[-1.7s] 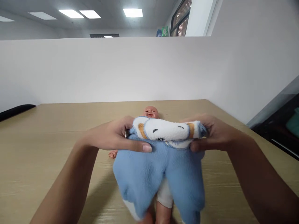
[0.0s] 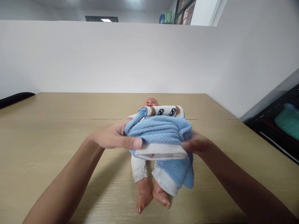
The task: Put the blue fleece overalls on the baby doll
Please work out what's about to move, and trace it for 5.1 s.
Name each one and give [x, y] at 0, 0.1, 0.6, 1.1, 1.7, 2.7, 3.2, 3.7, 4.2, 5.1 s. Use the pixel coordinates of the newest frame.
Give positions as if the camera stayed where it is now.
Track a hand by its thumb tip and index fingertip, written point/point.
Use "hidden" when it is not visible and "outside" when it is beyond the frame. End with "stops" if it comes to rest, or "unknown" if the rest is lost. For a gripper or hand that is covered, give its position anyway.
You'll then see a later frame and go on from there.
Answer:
blue fleece overalls: [163, 139] [160, 150] [154, 161] [152, 144] [147, 171] [146, 167] [149, 151] [157, 157] [160, 161] [163, 156]
left hand: [138, 150]/[150, 140] [137, 168]/[157, 145] [147, 164]/[146, 161] [144, 143]/[144, 142] [138, 175]/[140, 172] [133, 168]/[132, 161] [132, 151]/[132, 150] [139, 142]/[139, 130] [163, 145]/[165, 144] [161, 161]/[164, 156]
right hand: [181, 149]/[156, 136] [182, 170]/[154, 147] [159, 162]/[161, 161] [155, 144]/[155, 141] [153, 172]/[152, 168] [150, 173]/[148, 167] [150, 159]/[149, 147] [165, 148]/[159, 139] [169, 150]/[168, 152] unknown

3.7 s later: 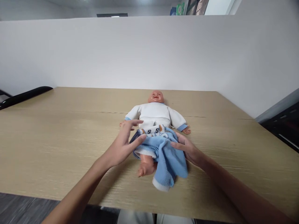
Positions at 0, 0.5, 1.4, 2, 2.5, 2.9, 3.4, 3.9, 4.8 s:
blue fleece overalls: [161, 151] [165, 155] [168, 150] [167, 151] [167, 147] [165, 144] [168, 142] [168, 161] [167, 162]
left hand: [145, 135]/[145, 124] [169, 139]/[170, 139] [165, 154]/[169, 151] [150, 161]/[162, 155] [152, 163]/[166, 156] [157, 155]/[165, 150] [174, 153]/[180, 147] [166, 159]/[170, 147] [162, 162]/[169, 143]
right hand: [170, 143]/[164, 134] [174, 145]/[172, 148] unknown

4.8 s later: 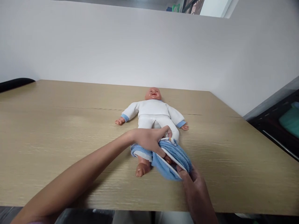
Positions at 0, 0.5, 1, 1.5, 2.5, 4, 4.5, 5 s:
blue fleece overalls: [167, 158] [172, 144] [168, 140] [163, 143] [160, 143] [154, 137] [155, 141] [154, 136]
left hand: [163, 158]/[169, 140] [166, 153]/[172, 137] [170, 150]/[165, 138] [156, 152]/[144, 134] [146, 132]/[146, 134] [143, 114]/[141, 117] [136, 124]/[136, 125] [139, 118]/[137, 123]
right hand: [177, 165]/[173, 159] [181, 153]/[186, 143] [178, 150]/[172, 134] [179, 151]/[174, 136] [180, 135]/[177, 135] [170, 118]/[173, 123] unknown

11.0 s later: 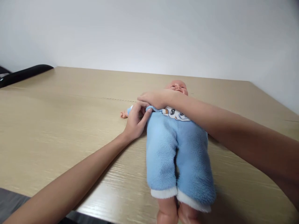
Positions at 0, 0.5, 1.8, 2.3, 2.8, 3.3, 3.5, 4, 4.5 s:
blue fleece overalls: [177, 146] [178, 145] [176, 141] [175, 141] [174, 140] [174, 141] [174, 142] [173, 146] [170, 147]
baby doll: [178, 129] [179, 129] [176, 127] [175, 127] [175, 127] [174, 127] [174, 127] [170, 130] [169, 130]
left hand: [152, 109]/[150, 109] [149, 116]/[148, 110] unknown
right hand: [145, 107]/[145, 103] [159, 98]/[151, 92] [169, 104]/[167, 102] [172, 103]/[168, 100] [173, 102]/[169, 99] [175, 101]/[173, 98] [188, 112]/[188, 108] [215, 137]/[217, 121] [226, 133]/[229, 120]

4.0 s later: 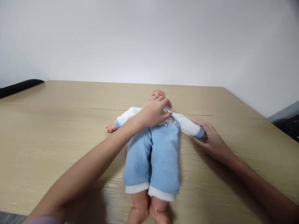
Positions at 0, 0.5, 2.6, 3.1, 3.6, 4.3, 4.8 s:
left hand: [170, 115]/[171, 111] [178, 116]/[179, 116] [171, 109]/[170, 111] [168, 105]/[170, 106] [167, 107]/[169, 106] [171, 111]/[170, 109] [139, 122]/[139, 121]
right hand: [192, 137]/[192, 123] [197, 132]/[201, 122] unknown

